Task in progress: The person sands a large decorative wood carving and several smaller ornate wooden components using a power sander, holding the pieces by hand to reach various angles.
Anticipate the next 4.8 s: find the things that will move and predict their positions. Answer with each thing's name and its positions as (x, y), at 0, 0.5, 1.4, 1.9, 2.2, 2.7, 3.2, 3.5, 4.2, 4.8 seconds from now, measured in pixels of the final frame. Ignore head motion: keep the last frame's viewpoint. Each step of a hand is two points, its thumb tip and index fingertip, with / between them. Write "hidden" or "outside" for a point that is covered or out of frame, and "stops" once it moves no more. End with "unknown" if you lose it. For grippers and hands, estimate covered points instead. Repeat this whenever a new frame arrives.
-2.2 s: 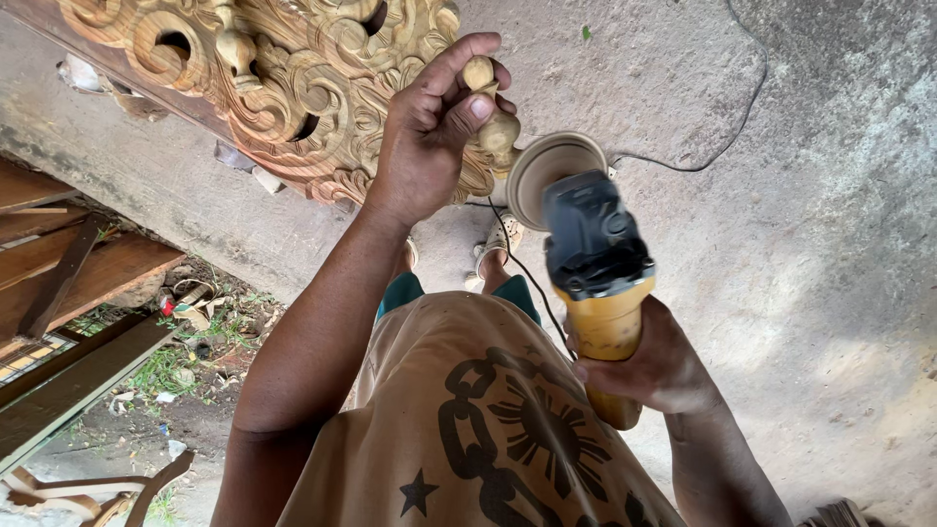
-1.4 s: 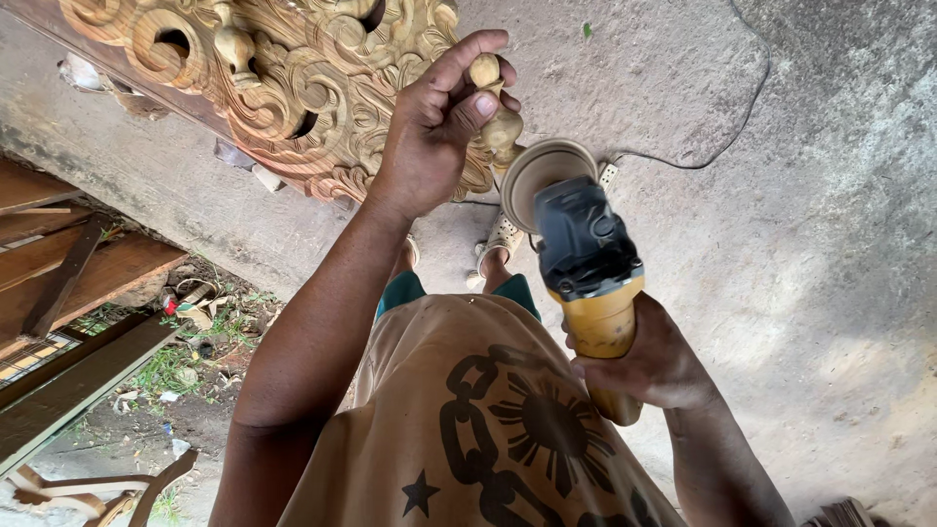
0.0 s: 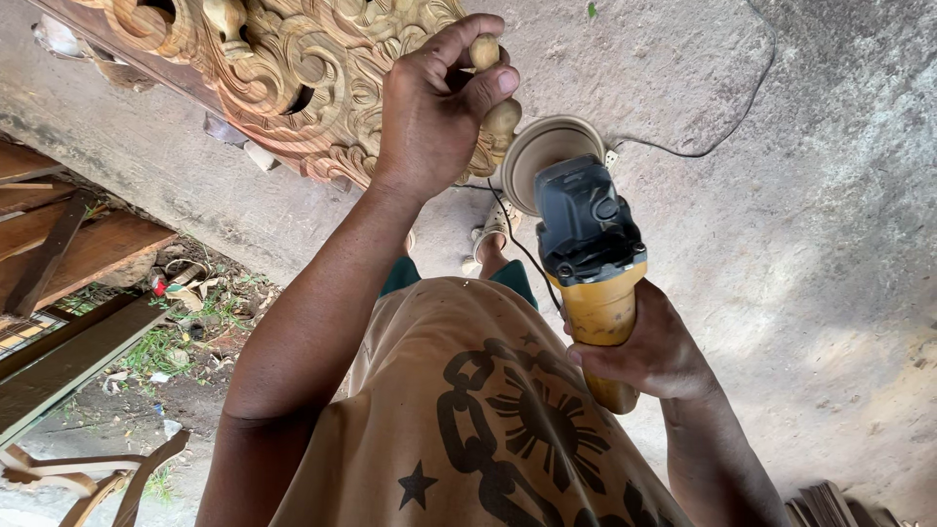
yellow angle grinder with sanding disc: (594, 274) (640, 256) (649, 249) (600, 272) (586, 271) (642, 236) (605, 268) (580, 280) (644, 248) (601, 277)
small turned wooden finial: (496, 102) (499, 106) (482, 94) (482, 98) (492, 104) (485, 102) (483, 97) (490, 102) (486, 119) (493, 110)
left hand: (513, 75)/(498, 26) (499, 68)/(508, 21) (468, 50)/(483, 13) (486, 72)/(481, 34) (498, 75)/(498, 32) (474, 65)/(484, 57) (494, 64)/(478, 28) (504, 71)/(487, 30) (490, 87)/(501, 39) (494, 80)/(502, 42)
right hand: (573, 355)/(576, 299) (633, 345)/(595, 276) (640, 343)/(607, 276) (581, 347)/(579, 294) (565, 348)/(568, 295) (630, 327)/(597, 262) (584, 351)/(584, 295) (562, 355)/(571, 298) (632, 338)/(599, 268) (580, 357)/(570, 297)

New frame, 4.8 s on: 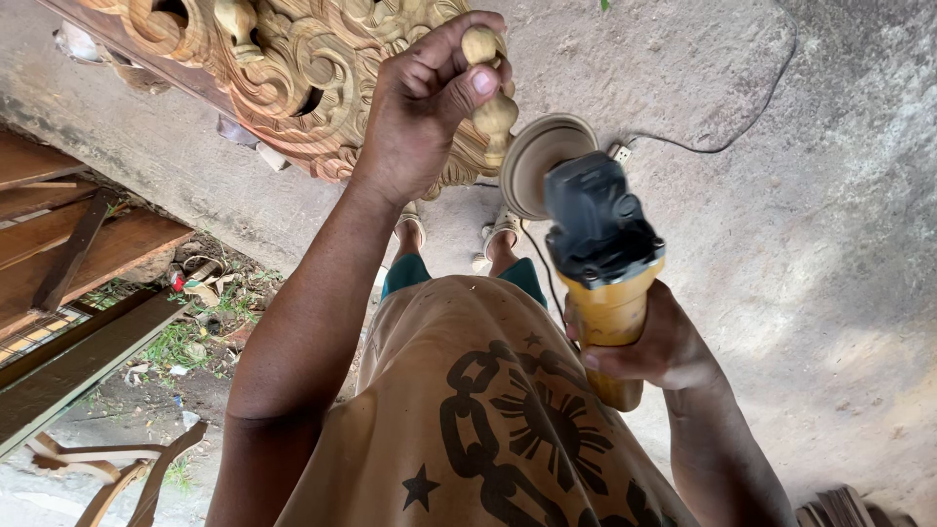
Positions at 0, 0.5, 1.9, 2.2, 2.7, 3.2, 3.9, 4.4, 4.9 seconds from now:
yellow angle grinder with sanding disc: (606, 275) (672, 234) (627, 263) (661, 247) (654, 254) (621, 265) (638, 247) (602, 270) (637, 251)
small turned wooden finial: (493, 105) (465, 79) (488, 109) (463, 109) (468, 83) (479, 85) (496, 110) (490, 110) (493, 117)
left hand: (494, 75)/(501, 35) (436, 45)/(463, 37) (497, 69)/(492, 45) (452, 63)/(460, 33) (436, 53)/(450, 30) (477, 42)/(474, 39) (498, 70)/(502, 43) (504, 73)/(491, 34) (486, 82)/(500, 32)
right hand: (584, 357)/(574, 296) (655, 329)/(628, 256) (613, 352)/(585, 279) (657, 339)/(614, 264) (637, 345)/(612, 265) (600, 349)/(592, 281) (625, 333)/(590, 261) (587, 355)/(581, 292) (634, 344)/(592, 273)

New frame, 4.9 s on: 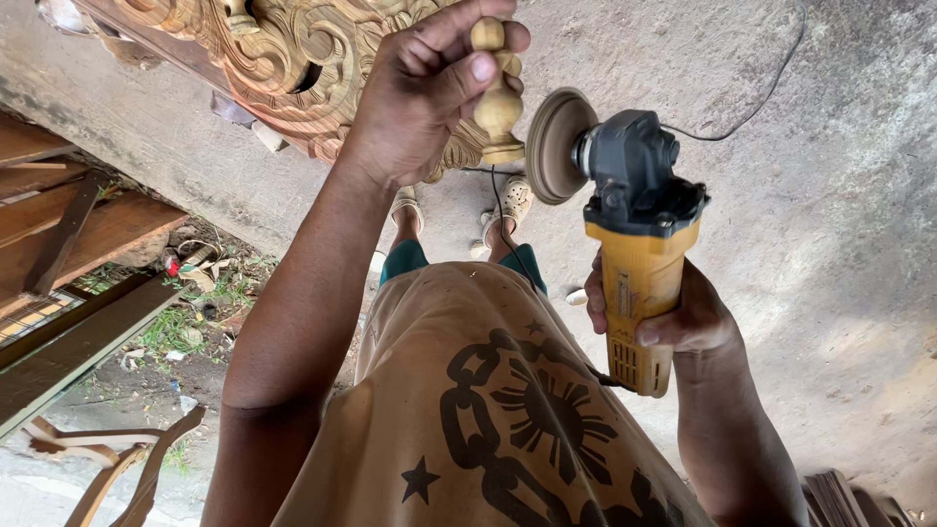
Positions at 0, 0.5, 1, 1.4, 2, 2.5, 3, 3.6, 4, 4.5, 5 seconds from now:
yellow angle grinder with sanding disc: (643, 239) (626, 242) (614, 251) (653, 225) (586, 258) (649, 216) (649, 232) (616, 257) (671, 219) (629, 255) (624, 260)
small turned wooden finial: (496, 100) (474, 83) (491, 87) (471, 79) (481, 80) (481, 87) (476, 75) (496, 78) (481, 80) (480, 70) (496, 84)
left hand: (489, 62)/(504, 9) (481, 44)/(469, 2) (506, 44)/(507, 14) (455, 37)/(464, 6) (480, 41)/(489, 1) (462, 38)/outside (451, 27)/outside (493, 40)/(506, 9) (463, 21)/(487, 9) (478, 34)/(480, 7) (500, 46)/(507, 14)
right hand: (639, 333)/(597, 261) (609, 336)/(595, 273) (595, 342)/(581, 276) (654, 324)/(611, 245) (569, 337)/(579, 265) (644, 316)/(602, 247) (624, 328)/(606, 262) (594, 344)/(582, 278) (670, 317)/(620, 238) (606, 343)/(598, 281) (599, 347)/(587, 274)

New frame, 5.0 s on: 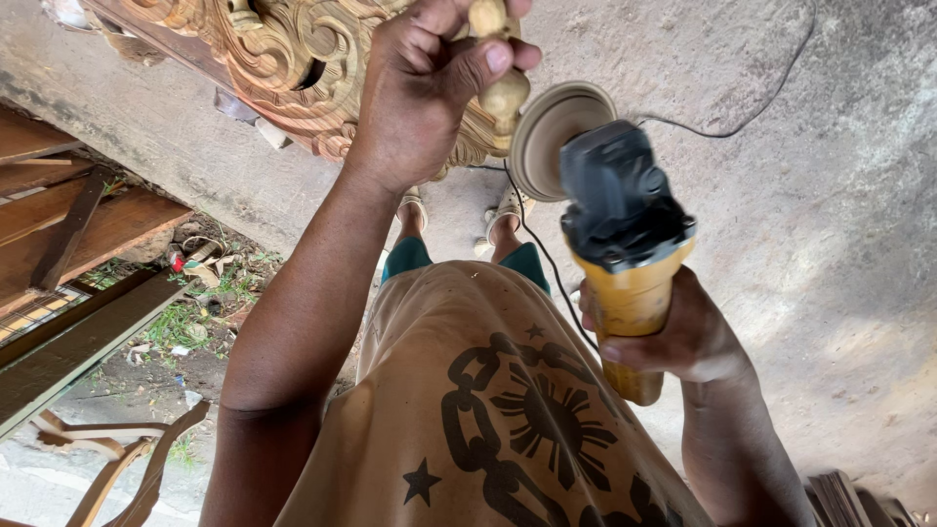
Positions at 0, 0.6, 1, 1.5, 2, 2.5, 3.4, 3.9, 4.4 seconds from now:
yellow angle grinder with sanding disc: (628, 261) (621, 253) (626, 252) (616, 261) (670, 231) (601, 284) (617, 279) (708, 196) (690, 199)
small turned wooden finial: (501, 83) (491, 85) (495, 92) (482, 78) (480, 87) (483, 79) (482, 87) (467, 71) (505, 84)
left hand: (505, 45)/(513, 13) (507, 41)/(499, 9) (505, 48)/(512, 37) (483, 47)/outside (458, 52)/outside (465, 55)/outside (456, 63)/(471, 2) (442, 35)/outside (507, 68)/(485, 47)
right hand: (602, 347)/(590, 275) (602, 341)/(595, 275) (609, 335)/(585, 269) (605, 347)/(594, 284) (667, 329)/(620, 250) (604, 366)/(591, 292) (621, 368)/(589, 293) (692, 282)/(663, 213) (660, 283)/(644, 218)

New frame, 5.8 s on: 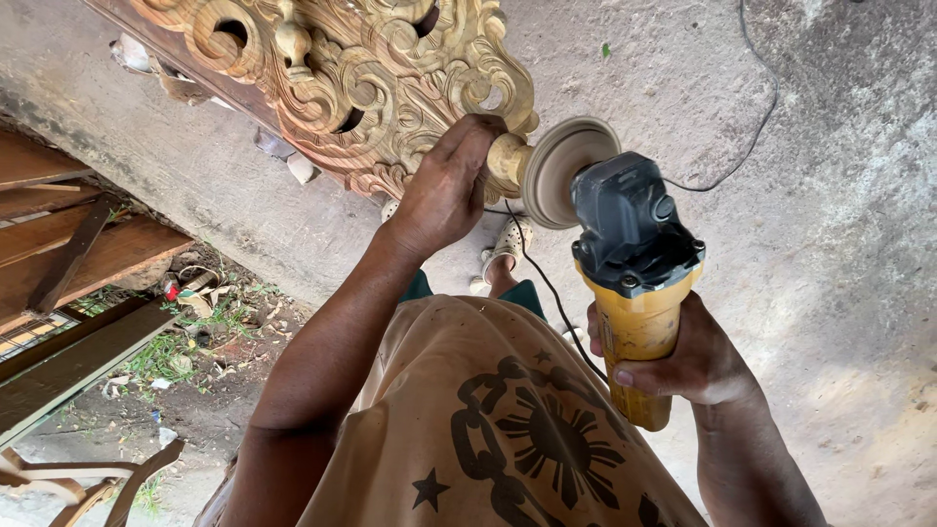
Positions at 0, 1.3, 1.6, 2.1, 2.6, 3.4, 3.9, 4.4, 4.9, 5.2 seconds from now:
yellow angle grinder with sanding disc: (637, 285) (604, 161) (616, 154) (674, 173) (732, 213) (730, 241) (916, 288) (918, 266) (828, 216) (787, 222)
small turned wooden finial: (505, 157) (537, 332) (363, 173) (380, 156) (403, 134) (146, 304) outside outside (263, 252) (408, 248)
small turned wooden finial: (291, 40) (291, 40) (291, 40) (291, 40) (359, 159) (247, 278) (205, 257) (177, 269) (323, 225) (334, 218)
left hand: (482, 159)/(506, 133) (548, 344)/(551, 297) (382, 190)/(328, 139) (339, 88)/(315, 88) (379, 157)/(354, 132) (261, 340)/(282, 261) (104, 281)/(112, 169) (37, 310)/(81, 211) (285, 270)/(353, 203) (389, 237)/(374, 185)
right hand: (622, 377)/(599, 292) (573, 210)/(566, 175) (586, 204)/(580, 167) (639, 221)/(634, 188) (691, 252)/(687, 229) (705, 291)/(679, 230) (790, 393)/(720, 276) (839, 441)/(740, 289) (810, 313)/(728, 222) (776, 270)/(746, 229)

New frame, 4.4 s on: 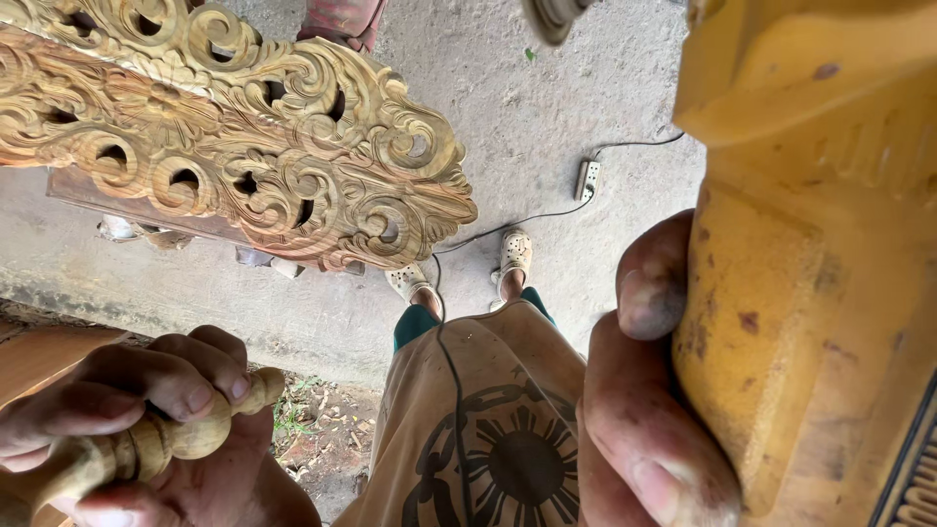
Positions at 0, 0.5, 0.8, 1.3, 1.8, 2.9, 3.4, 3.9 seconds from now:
yellow angle grinder with sanding disc: (820, 220) (744, 183) (754, 174) (779, 217) (759, 230) (745, 215) (751, 186) hidden
small turned wooden finial: (44, 480) (272, 381) (394, 331) (324, 314) (376, 203) hidden hidden hidden
small turned wooden finial: (205, 423) (307, 346) (325, 329) (263, 339) hidden (199, 329) outside hidden
left hand: (108, 496)/(121, 407) (291, 392)/(333, 312) (377, 326)/(347, 290) (336, 310)/(305, 285) (337, 188)/(353, 167) (223, 312)/(172, 275) unknown
right hand: (798, 417)/(681, 282) (755, 285)/(669, 210) (760, 225)/(720, 191) (780, 233)/(754, 208) (757, 244)/(727, 231) (752, 218)/(706, 211) (756, 187)/(717, 166) (443, 235)/(424, 222)

